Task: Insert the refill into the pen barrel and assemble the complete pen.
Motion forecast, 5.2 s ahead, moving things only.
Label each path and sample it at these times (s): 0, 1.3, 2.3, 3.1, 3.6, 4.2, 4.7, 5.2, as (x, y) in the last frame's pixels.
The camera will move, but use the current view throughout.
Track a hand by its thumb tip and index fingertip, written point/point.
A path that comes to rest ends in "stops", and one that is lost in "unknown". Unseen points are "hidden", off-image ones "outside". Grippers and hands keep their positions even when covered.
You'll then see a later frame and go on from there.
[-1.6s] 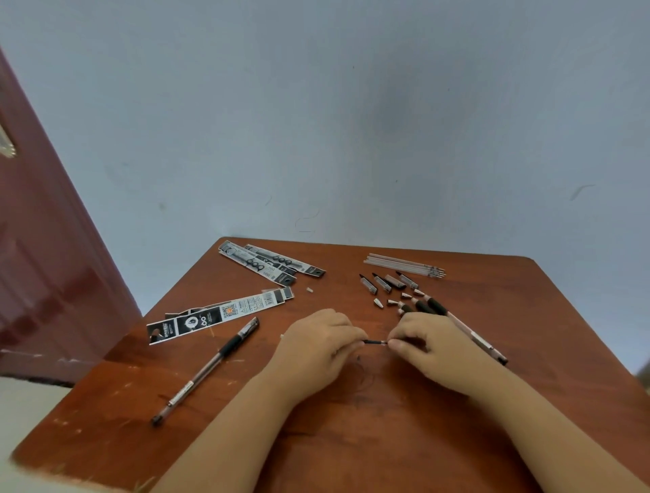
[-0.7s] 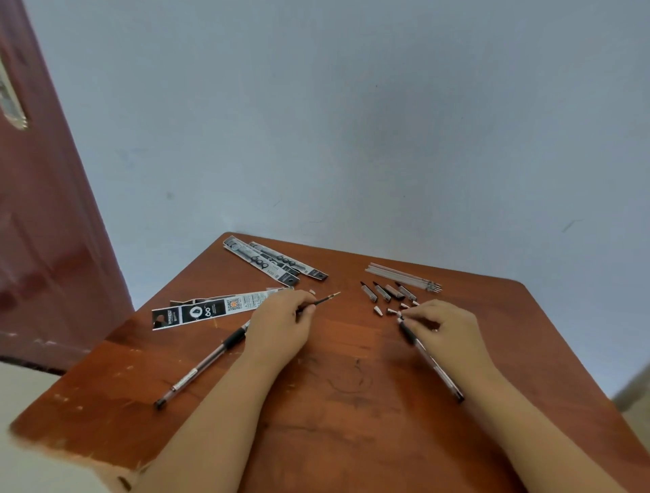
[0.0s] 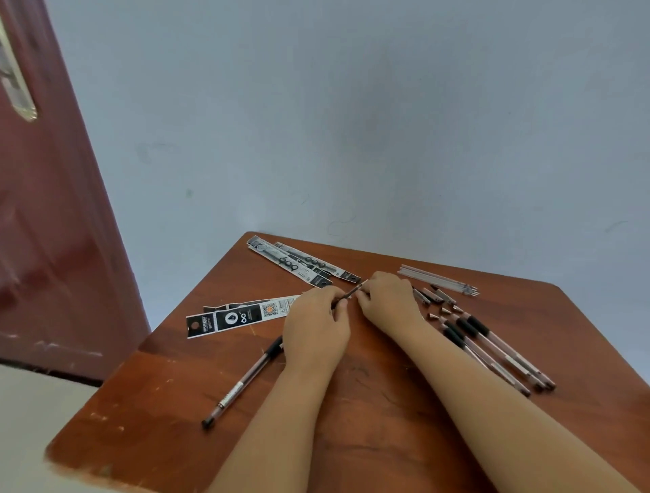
black ink refill: (330, 306) (412, 302) (387, 288) (385, 284) (391, 281) (422, 298) (423, 312) (362, 304)
clear pen barrel with black grip: (485, 361) (498, 331) (489, 342) (489, 342) (493, 338) (490, 335) (435, 323) (358, 307)
left hand: (339, 287)/(342, 283) (403, 281)/(414, 279) (363, 268)/(365, 268) (364, 267)/(365, 264) (373, 264)/(376, 262) (408, 288)/(416, 284) (412, 285)/(427, 286) (389, 277)/(392, 270)
right hand: (357, 284)/(359, 284) (470, 316)/(458, 300) (460, 329)/(448, 316) (458, 332)/(448, 321) (460, 326)/(451, 310) (453, 327)/(445, 310) (454, 320)/(447, 314) (416, 297)/(415, 290)

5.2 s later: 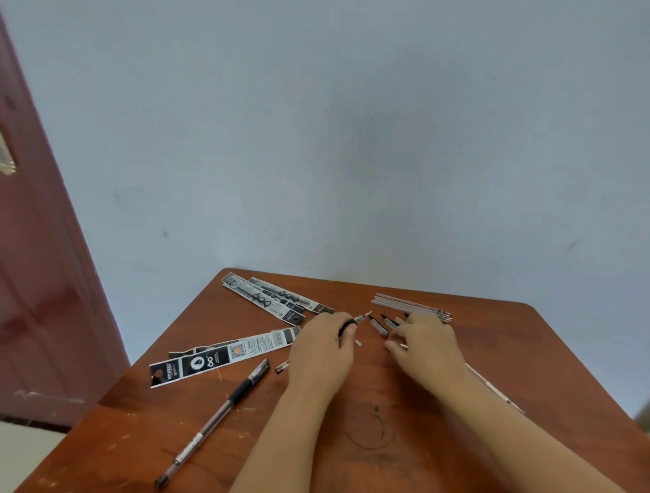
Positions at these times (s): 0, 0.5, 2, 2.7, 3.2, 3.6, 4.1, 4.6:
clear pen barrel with black grip: (320, 345) (328, 345) (357, 361) (358, 359) (357, 359) (358, 359) (355, 359) (328, 354)
silver pen nose cone: hidden (413, 340) (407, 356) (412, 355) (410, 353) (410, 355) (406, 360) (379, 336)
left hand: (351, 312)/(356, 304) (361, 325)/(368, 314) (391, 348)/(404, 334) (394, 350)/(404, 334) (393, 347)/(405, 331) (394, 351)/(405, 336) (394, 355)/(402, 339) (364, 331)/(371, 317)
right hand: (382, 329)/(384, 321) (406, 328)/(405, 325) (408, 353)/(398, 346) (407, 356)/(400, 351) (407, 353)/(395, 343) (407, 352)/(402, 357) (404, 349)/(401, 362) (414, 340)/(406, 335)

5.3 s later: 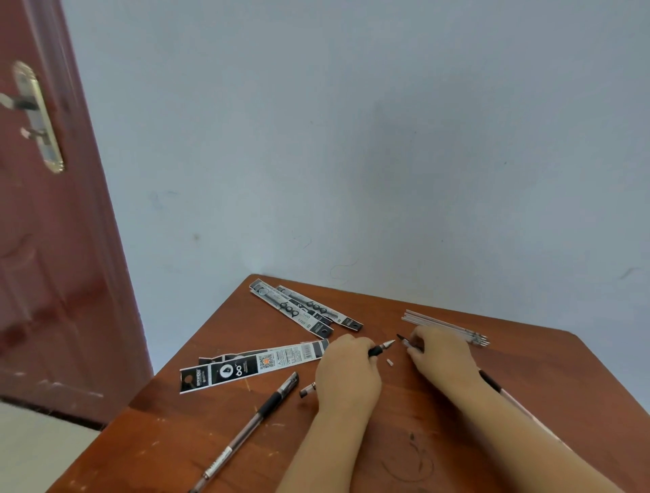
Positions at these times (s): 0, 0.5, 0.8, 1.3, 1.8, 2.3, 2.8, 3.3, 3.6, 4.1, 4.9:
clear pen barrel with black grip: (342, 371) (381, 371) (386, 374) (391, 378) (394, 390) (389, 395) (380, 395) (281, 430) (270, 446) (278, 452) (277, 453)
silver pen nose cone: (388, 345) (435, 367) (441, 374) (446, 379) hidden hidden hidden hidden hidden hidden hidden
clear pen cap with black clip: (407, 343) (463, 371) (466, 373) (457, 380) (461, 397) (458, 401) (437, 387) (326, 376) (318, 385) (318, 388) (319, 391)
clear pen barrel with black grip: hidden hidden hidden hidden hidden hidden hidden hidden hidden (493, 414) (504, 423)
left hand: (373, 339)/(374, 327) (416, 356)/(425, 340) (423, 365)/(431, 348) (427, 372)/(434, 358) (437, 384)/(444, 375) (436, 390)/(440, 384) (422, 378)/(427, 367) (325, 387)/(316, 377) (317, 393)/(307, 379) (346, 391)/(332, 373) (427, 399)/(412, 361)
right hand: (403, 330)/(405, 331) (462, 373)/(456, 364) (463, 375)/(456, 364) (454, 389)/(445, 379) (447, 397)/(441, 387) (446, 404)/(435, 396) (439, 390)/(429, 358) (447, 387)/(439, 357) (450, 388)/(442, 360) (471, 375)/(464, 358) (468, 390)/(463, 373)

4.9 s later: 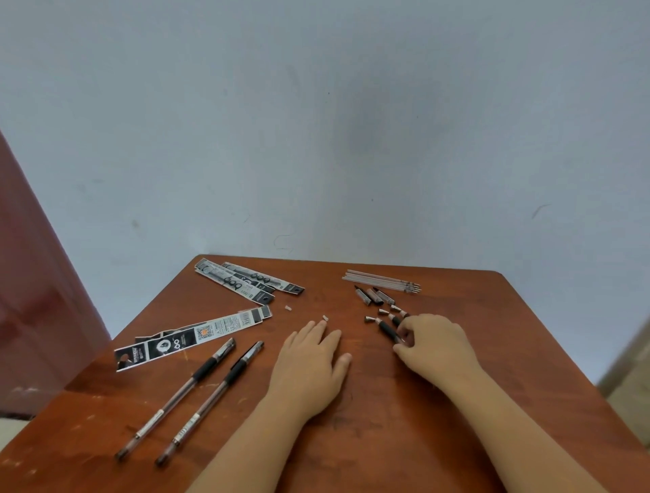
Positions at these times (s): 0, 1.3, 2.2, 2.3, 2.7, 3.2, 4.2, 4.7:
clear pen barrel with black grip: (416, 354) (416, 331) (398, 349) (399, 349) (402, 350) stops
black and white refill packet: (234, 282) (234, 282) (234, 282) (234, 282) (234, 282) (225, 282) (306, 304) (327, 341)
left hand: (350, 344)/(342, 313) (343, 343)/(338, 315) (334, 339)/(331, 322) (334, 340)/(330, 319) (234, 318)/(229, 292) (197, 328)/(200, 303) (304, 282)/(296, 266) (366, 323)/(378, 306)
right hand: (388, 331)/(388, 317) (402, 309)/(389, 295) (375, 327)/(374, 321) (376, 327)/(374, 320) (312, 301)/(314, 298) (247, 293)/(253, 278) (331, 378)/(330, 361) (381, 310)/(372, 296)

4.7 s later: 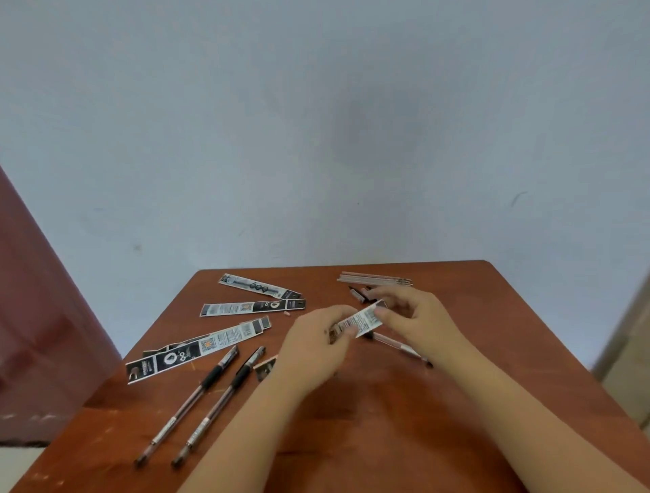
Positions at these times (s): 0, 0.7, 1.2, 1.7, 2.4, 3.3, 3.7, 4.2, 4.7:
black and white refill packet: (320, 340) (316, 354) (313, 349) (314, 342) (273, 329) (186, 361) stops
black ink refill: hidden hidden hidden hidden (386, 291) (330, 324) (321, 346) (271, 328) (242, 336)
tiny white refill tip protector: hidden hidden hidden hidden (432, 283) (383, 329) (364, 347) hidden hidden
left hand: (356, 320)/(367, 303) (358, 342)/(363, 318) (353, 339)/(358, 319) (347, 338)/(349, 333) (304, 312)/(305, 303) (335, 321)/(335, 292) (348, 344)/(351, 347) (288, 306)/(293, 296) (257, 307)/(265, 294)
right hand: (370, 307)/(360, 294) (369, 337)/(357, 338) (374, 331)/(377, 336) (375, 331)/(367, 331) (420, 284)/(414, 283) (374, 319)/(371, 325) (356, 342)/(353, 346) (372, 334)/(364, 325) (294, 310)/(295, 306)

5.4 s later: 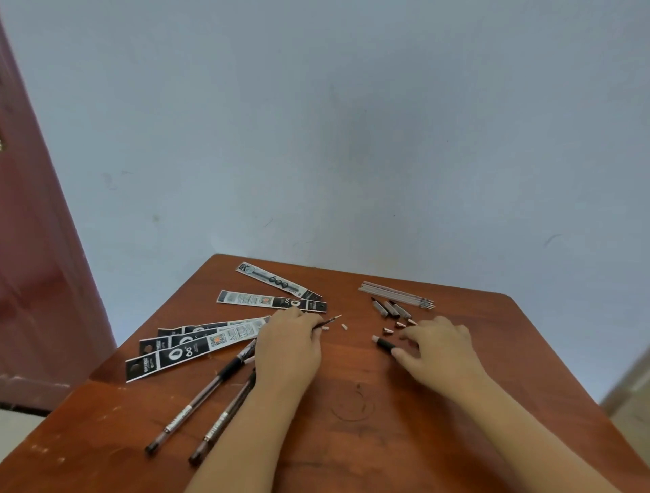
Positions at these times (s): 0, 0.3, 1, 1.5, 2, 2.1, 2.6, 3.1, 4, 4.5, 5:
clear pen barrel with black grip: (416, 363) (418, 366) (429, 358) (426, 355) (420, 355) (419, 356) (368, 357) (301, 328) (307, 350) (331, 352) (331, 353)
black ink refill: (295, 337) (317, 337) (323, 313) (323, 312) (353, 324) (372, 335) (358, 349) (306, 322) (315, 345) (335, 351) (336, 352)
silver pen nose cone: (388, 331) (388, 331) (388, 331) (388, 331) (388, 331) (388, 331) (388, 331) (370, 339) (396, 330) (389, 334) (390, 333)
left hand: (319, 312)/(323, 296) (334, 317)/(337, 308) (306, 296)/(315, 298) (306, 295)/(314, 298) (336, 310)/(343, 309) (352, 323)/(361, 320) (342, 312)/(354, 317) (324, 294)/(329, 280) (344, 318)/(350, 299) (365, 337)/(375, 318) (368, 339)/(378, 322)
right hand: (387, 336)/(389, 324) (396, 347)/(385, 334) (407, 339)/(395, 325) (404, 344)/(392, 332) (396, 347)/(385, 335) (392, 352)/(382, 340) (394, 350)/(376, 347) (349, 330)/(349, 321) (395, 331)/(394, 325) (389, 335)/(394, 334) (391, 333)/(394, 334)

